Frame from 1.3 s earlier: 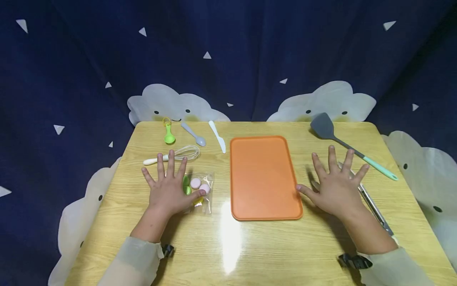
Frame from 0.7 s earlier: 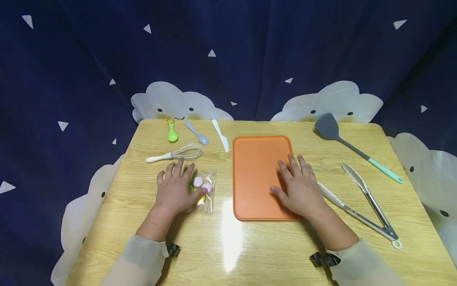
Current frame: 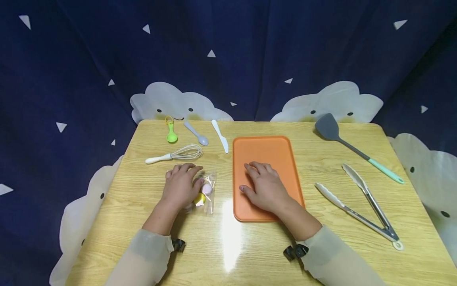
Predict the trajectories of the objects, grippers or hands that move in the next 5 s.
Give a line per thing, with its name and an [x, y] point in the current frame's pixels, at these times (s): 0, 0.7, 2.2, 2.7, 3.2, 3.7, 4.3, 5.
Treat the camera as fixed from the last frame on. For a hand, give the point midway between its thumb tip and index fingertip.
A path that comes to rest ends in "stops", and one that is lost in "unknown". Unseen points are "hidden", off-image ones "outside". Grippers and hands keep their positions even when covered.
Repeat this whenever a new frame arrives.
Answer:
right hand: [245, 175] [220, 172] [214, 173] [216, 174] [214, 172] [213, 177] [214, 176] [217, 182]

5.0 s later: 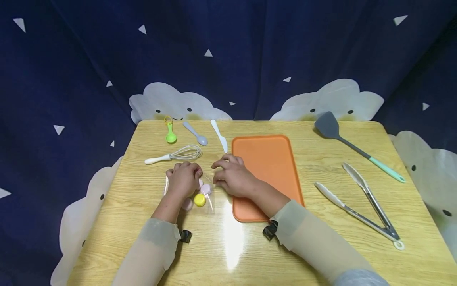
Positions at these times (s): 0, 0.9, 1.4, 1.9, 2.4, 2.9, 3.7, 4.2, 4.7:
left hand: [203, 172] [202, 173] [203, 173] [203, 174] [196, 176] [194, 179] [195, 173] [195, 171] [208, 176]
right hand: [217, 182] [218, 189] [214, 192] [220, 194] [218, 197] [219, 197] [219, 200] [224, 202] [229, 198]

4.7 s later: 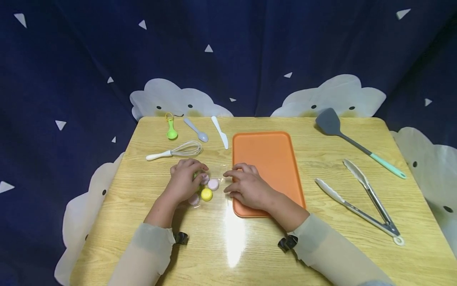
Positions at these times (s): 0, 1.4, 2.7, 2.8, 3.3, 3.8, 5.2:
metal tongs with white tips: [363, 204] [363, 204] [363, 204] [363, 204] [363, 204] [366, 203] [350, 187]
left hand: [209, 173] [218, 180] [215, 181] [214, 181] stops
right hand: [229, 194] [263, 193] [324, 194] [332, 194] [362, 199] [374, 209] [358, 195]

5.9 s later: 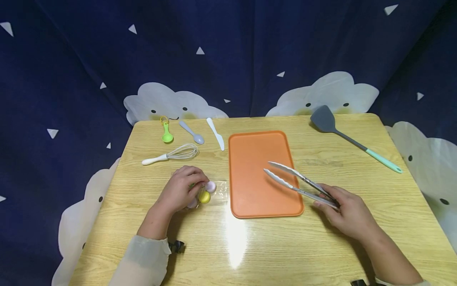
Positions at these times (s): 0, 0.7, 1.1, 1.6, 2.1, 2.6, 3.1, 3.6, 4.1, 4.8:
metal tongs with white tips: [306, 188] [270, 193] [259, 194] [251, 194] [249, 191] [249, 190] [249, 190] [253, 188] [265, 182] [275, 170]
pale pink macaron: [211, 187] [211, 187] [211, 187] [211, 187] [211, 187] [211, 187] [211, 188] [215, 186] [227, 176] [239, 161]
right hand: [318, 195] [282, 197] [270, 198] [261, 196] [258, 193] [259, 191] [257, 191] [264, 192] [278, 187] [288, 174]

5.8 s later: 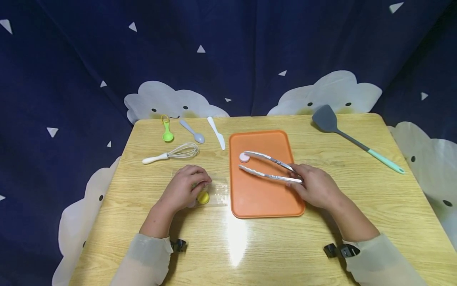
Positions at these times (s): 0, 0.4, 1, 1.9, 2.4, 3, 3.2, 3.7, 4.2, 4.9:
metal tongs with white tips: [277, 169] [269, 178] [257, 189] [246, 194] [242, 196] [243, 196] [247, 195] [257, 193] [268, 192] [288, 179]
yellow macaron: [204, 198] [204, 198] [204, 198] [204, 198] [204, 198] [204, 197] [207, 195] [218, 190] [227, 185] [248, 168]
right hand: [290, 174] [283, 183] [269, 192] [257, 196] [253, 197] [254, 197] [258, 197] [270, 195] [281, 195] [301, 185]

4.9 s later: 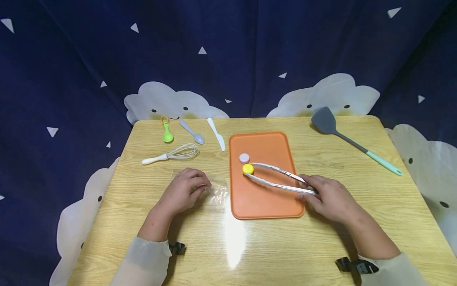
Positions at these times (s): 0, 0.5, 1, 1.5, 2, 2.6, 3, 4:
metal tongs with white tips: [288, 180] [290, 174] [291, 170] [293, 170] [287, 180] [271, 189] [260, 191] [242, 191]
yellow macaron: [248, 169] [254, 163] [256, 158] stops
right hand: [301, 186] [304, 180] [305, 175] [306, 175] [299, 184] [282, 191] [271, 194] [252, 193]

